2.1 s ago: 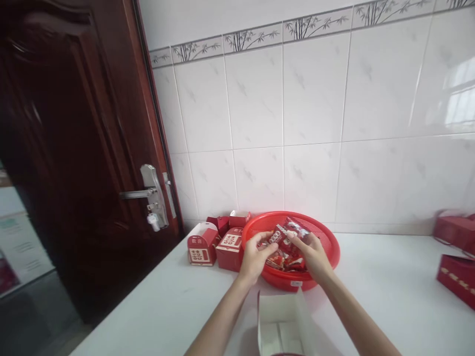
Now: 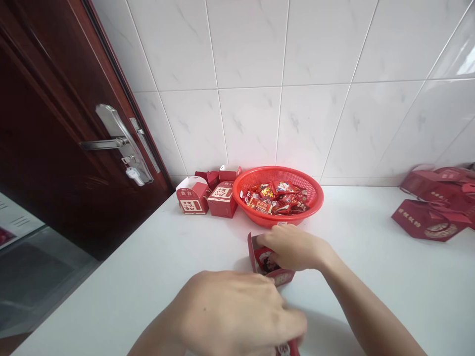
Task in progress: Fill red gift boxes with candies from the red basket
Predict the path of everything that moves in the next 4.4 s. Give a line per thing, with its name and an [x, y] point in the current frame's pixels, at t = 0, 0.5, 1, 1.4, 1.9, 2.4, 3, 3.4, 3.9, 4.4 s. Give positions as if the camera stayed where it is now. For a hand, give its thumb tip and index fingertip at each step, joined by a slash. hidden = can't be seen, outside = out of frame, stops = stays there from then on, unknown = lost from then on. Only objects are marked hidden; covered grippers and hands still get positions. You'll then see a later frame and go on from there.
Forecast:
red gift box with round gold emblem: [270, 263] [268, 262] [273, 259] [273, 259] [273, 259] [273, 259] [269, 251] [272, 257] [274, 257] [277, 262]
red candy packet with dark print: [266, 261] [262, 262] [267, 252] [276, 254] stops
dark red candy with patterned ends: [284, 349] [280, 336] [274, 260] [269, 205] [271, 195] [277, 214] hidden hidden hidden hidden
red and white candy packet: hidden hidden hidden [268, 225] [278, 220] [259, 272] [250, 318] [249, 297] [248, 294] [250, 292]
left hand: [269, 352]/[283, 353] [267, 336]/[275, 340] unknown
right hand: [279, 253]/[273, 258] [272, 255]/[265, 257] [279, 251]/[269, 256] [279, 195]/[265, 207] [272, 199]/[275, 194] [278, 213]/[289, 220] [279, 253]/[274, 259] [276, 247]/[274, 253] [271, 239]/[267, 245] unknown

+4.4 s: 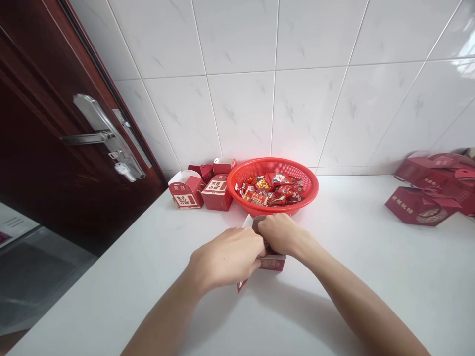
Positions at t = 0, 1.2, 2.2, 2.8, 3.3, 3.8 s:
red and white candy packet: [243, 283] [244, 283] [245, 284] [258, 213] [264, 199] [273, 232]
left hand: [253, 261]/[247, 271] [252, 261]/[247, 271] [252, 264]/[249, 270] [257, 192]/[261, 209] [254, 179]/[261, 171] [256, 233]/[266, 236]

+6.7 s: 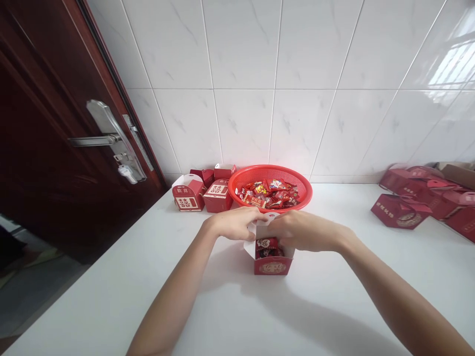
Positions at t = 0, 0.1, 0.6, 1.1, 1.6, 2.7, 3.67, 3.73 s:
red gift box with round gold emblem: [272, 253] [272, 253] [270, 250] [270, 250] [271, 252] [275, 255] [363, 217] [364, 217]
left hand: [252, 239]/[269, 223] [252, 239]/[268, 222] [261, 232]/[266, 219] [258, 236]/[275, 225] [257, 237]/[276, 218] [274, 243]/[264, 243] [303, 251]/[307, 253] [303, 254]/[307, 258]
right hand: [282, 237]/[271, 245] [285, 230]/[275, 234] [279, 232]/[274, 230] [281, 247]/[274, 235] [279, 243]/[275, 231] [264, 263]/[271, 233] [356, 212]/[360, 201] [356, 212]/[358, 202]

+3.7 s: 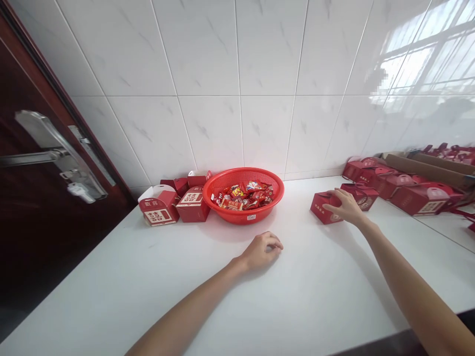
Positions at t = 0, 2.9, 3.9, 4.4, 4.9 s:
red gift box with round gold emblem: [326, 207] [359, 198] stops
red gift box with rope handle: [159, 206] [144, 216] [241, 250] [240, 252] [240, 254]
left hand: [280, 250]/[284, 252] [121, 213]/[136, 194] [218, 238]/[225, 218] [214, 242]/[222, 228] [216, 243]/[223, 233]
right hand: [323, 203]/[325, 194] outside [259, 276]/[269, 279] [258, 264]/[266, 266] [257, 269]/[263, 264]

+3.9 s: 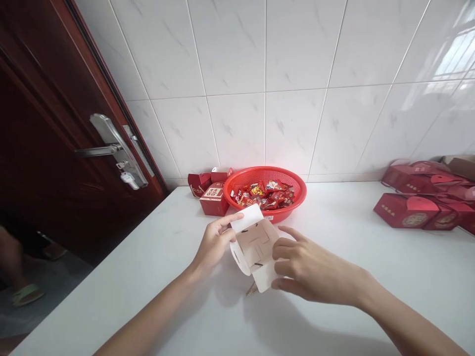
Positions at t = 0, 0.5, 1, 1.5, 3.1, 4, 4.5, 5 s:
left hand: [235, 234]/[243, 215] [231, 238]/[240, 224] [232, 239]/[240, 229] [238, 225]/[243, 222] [265, 214]/[270, 209] unknown
right hand: [273, 279]/[283, 285] [273, 267]/[281, 270] [272, 272]/[278, 267] [266, 270]/[272, 257] [272, 231]/[284, 237] stops

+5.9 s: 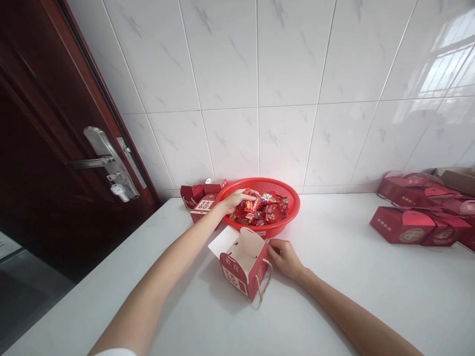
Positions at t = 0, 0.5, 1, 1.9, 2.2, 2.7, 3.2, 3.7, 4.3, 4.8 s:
bunch of red wrapped candies: [250, 204] [250, 204] [248, 205] [257, 202] [268, 206] [275, 205] stops
small dark red wrapped candy: hidden hidden hidden hidden hidden [266, 217] [263, 190] [265, 195] [275, 186] [280, 191]
left hand: [259, 199]/[260, 194] [257, 194]/[259, 194] [251, 190]/[258, 198] [249, 204]/[257, 195] [256, 228]/[264, 228] [270, 226]/[264, 224] [257, 189]/[259, 193] [269, 202]/[269, 198] [268, 219]/[262, 219] unknown
right hand: [267, 244]/[279, 255] [249, 203]/[258, 198] [257, 208]/[253, 200] [261, 203]/[263, 195] [267, 198]/[268, 191] [273, 197]/[275, 191] [273, 198]/[274, 191] [267, 190]/[271, 190] [275, 190]/[277, 188] [275, 192]/[276, 189]

